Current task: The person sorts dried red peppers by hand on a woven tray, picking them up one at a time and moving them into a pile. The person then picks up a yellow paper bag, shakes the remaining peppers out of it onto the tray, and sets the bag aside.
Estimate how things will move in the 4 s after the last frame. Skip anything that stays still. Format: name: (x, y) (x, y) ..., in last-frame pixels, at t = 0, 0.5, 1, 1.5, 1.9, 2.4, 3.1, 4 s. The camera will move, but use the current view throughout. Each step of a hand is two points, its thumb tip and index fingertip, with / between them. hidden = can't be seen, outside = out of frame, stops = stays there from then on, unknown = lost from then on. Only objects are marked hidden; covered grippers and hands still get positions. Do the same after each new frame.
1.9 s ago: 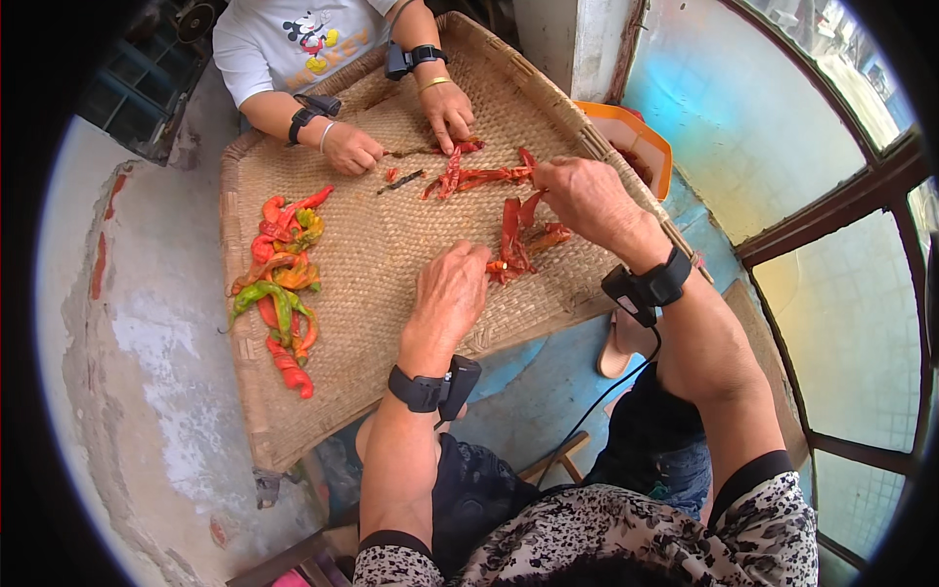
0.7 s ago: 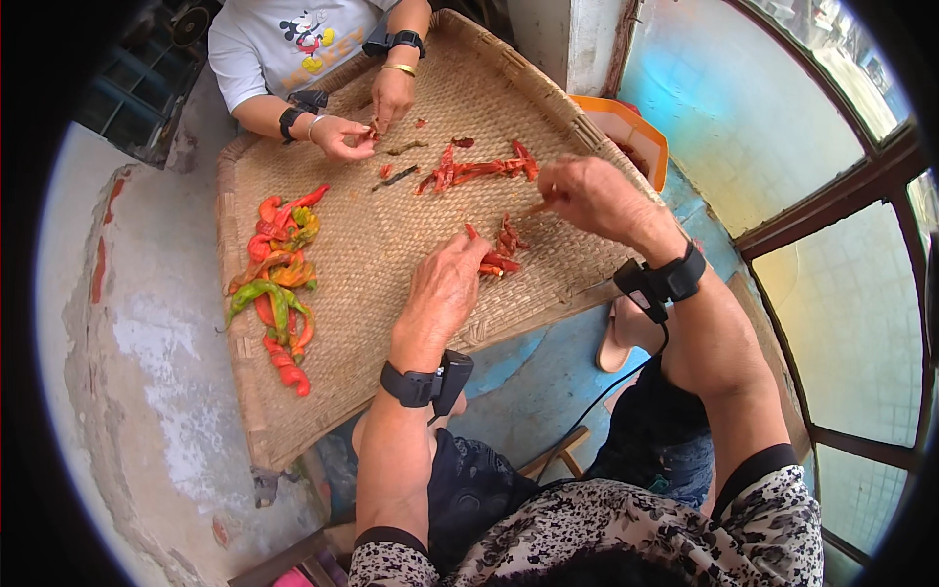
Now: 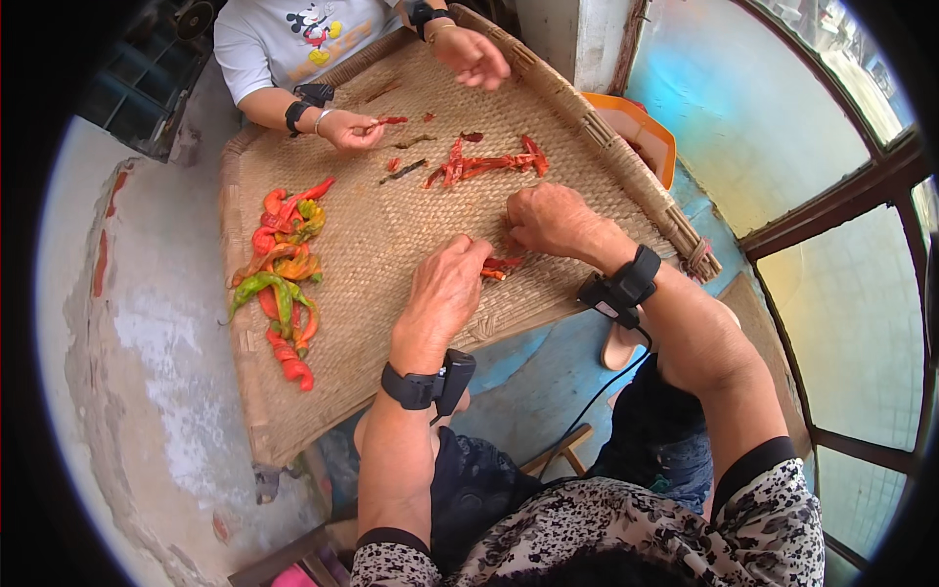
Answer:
small dried red pepper piece: (511, 223) (591, 90) hidden hidden hidden hidden hidden hidden
small dried orange-red pepper piece: hidden (511, 203) (508, 206) (560, 94) hidden hidden hidden hidden
long dried red pepper: (500, 263) (500, 263) (500, 263) (500, 263) (503, 234) (506, 192) hidden hidden
dried red pepper: hidden hidden hidden hidden hidden hidden (477, 269) (614, 85)
orange-red pepper with stem: (491, 273) (492, 278) (497, 275) (491, 278) (494, 277) (492, 268) (440, 215) (450, 215)
left hand: (473, 263)/(480, 256) (472, 270)/(491, 241) (474, 272)/(497, 240) (469, 269)/(494, 242) (474, 262)/(500, 236) (468, 267)/(481, 252) (441, 223)/(437, 205) (447, 225)/(445, 203)
right hand: (517, 225)/(527, 217) (591, 102)/(598, 100) (520, 201)/(517, 196) (573, 105)/(571, 95) (521, 210)/(491, 192) (547, 165)/(546, 163) (501, 245)/(500, 238) (605, 100)/(610, 80)

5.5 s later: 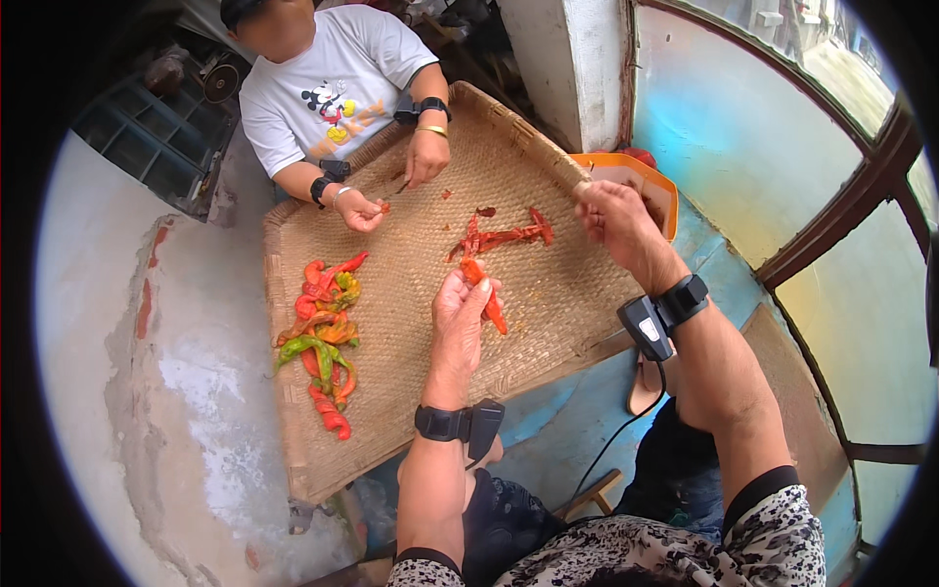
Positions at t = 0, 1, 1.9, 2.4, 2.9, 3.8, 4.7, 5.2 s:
orange-red pepper with stem: (483, 293) (494, 304) (481, 299) (464, 296) (478, 299) (497, 299) hidden hidden
dried red pepper: (516, 235) (510, 253) (540, 314) (530, 321) (554, 191) hidden hidden hidden
left hand: (484, 278)/(481, 261) (497, 286)/(494, 271) (489, 276)/(489, 274) (467, 270)/(467, 268) (483, 277)/(482, 267) (487, 264)/(500, 264) (519, 288)/(526, 284) (531, 287)/(537, 286)
right hand: (576, 180)/(576, 194) (531, 247)/(528, 239) (540, 252)/(539, 247) (534, 314)/(548, 306) (569, 199)/(570, 195) (519, 270)/(525, 264) (664, 213)/(675, 230) (650, 272)/(665, 261)

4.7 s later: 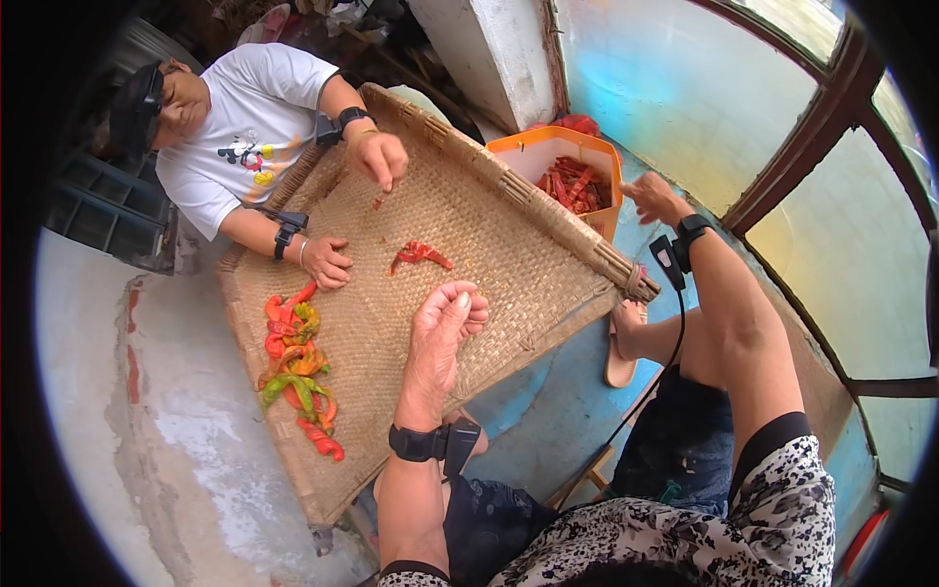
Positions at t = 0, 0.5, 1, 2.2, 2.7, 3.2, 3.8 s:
yellow paper bag: (566, 176) (564, 171) (583, 143) (313, 171) (287, 206) (252, 255) (253, 254)
left hand: (464, 290)/(473, 283) (473, 289)/(482, 284) (484, 299)/(492, 293) (365, 258)/(403, 221) (347, 259)/(371, 224) (321, 282)/(337, 253) (297, 284)/(309, 255)
right hand: (617, 177)/(632, 193) (614, 238)/(628, 225) (637, 198)/(649, 183) (519, 216)/(515, 164) (494, 239)/(449, 207) (424, 267)/(368, 270) (401, 285)/(359, 239)

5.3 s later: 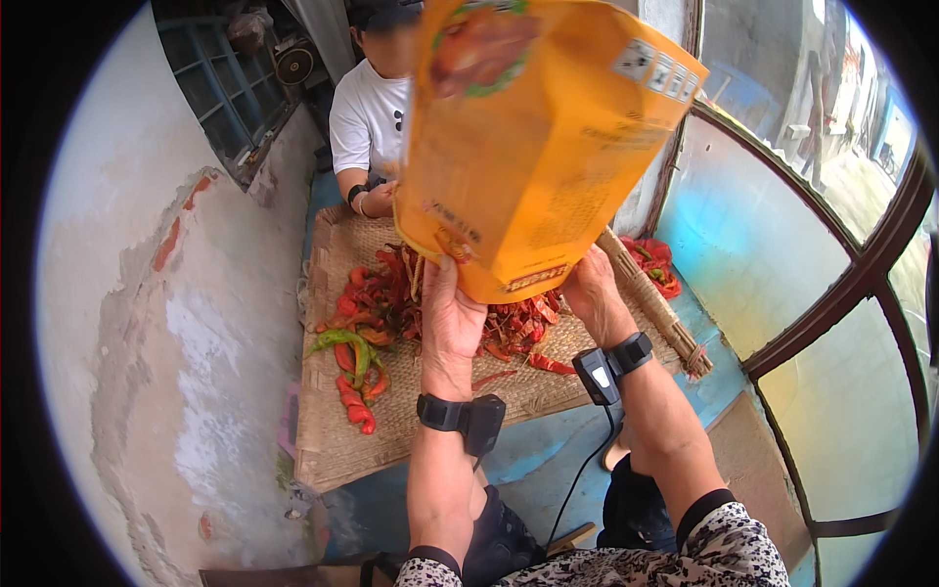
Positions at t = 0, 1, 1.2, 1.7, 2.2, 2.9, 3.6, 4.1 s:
yellow paper bag: (531, 147) (557, 163) (572, 185) (661, 197) (683, 254) (660, 230) (672, 254) (652, 280)
left hand: (441, 254)/(444, 228) (583, 252)/(579, 228) (583, 283)/(589, 274) (555, 328)/(558, 326) (557, 339)/(558, 336) (642, 269)/(631, 250) (674, 301)/(669, 291) (672, 273)/(664, 250)
right hand: (567, 227)/(554, 225) (596, 257)/(597, 240) (608, 258)/(607, 248) (693, 254)/(679, 249) (673, 295)/(658, 295) (683, 302)/(669, 316) (666, 323)/(657, 324) (669, 335)/(672, 336)

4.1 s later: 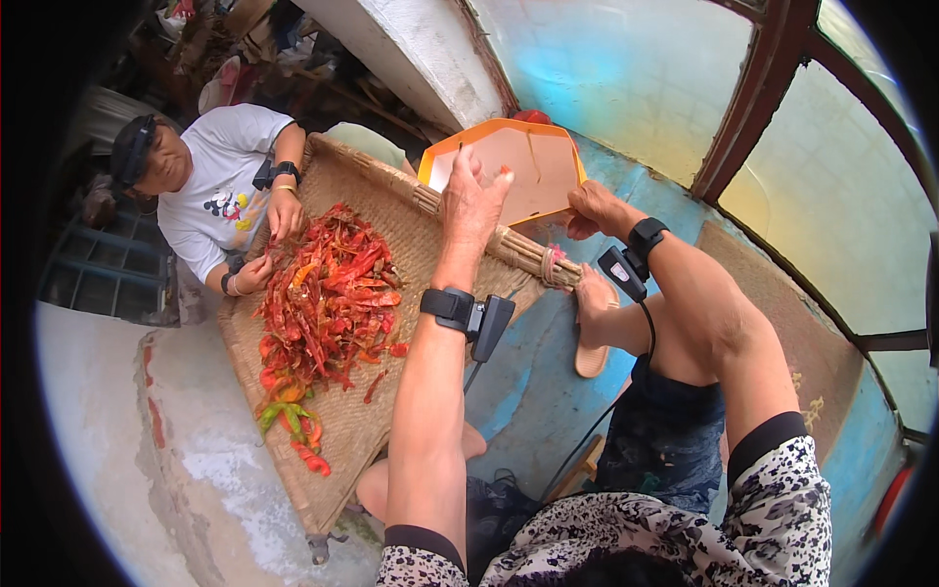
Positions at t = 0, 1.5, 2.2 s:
left hand: (496, 166)/(474, 146) (354, 400)/(355, 389) (350, 392)/(351, 381)
right hand: (565, 217)/(570, 215) (574, 180)/(584, 197) (433, 257)/(442, 253)

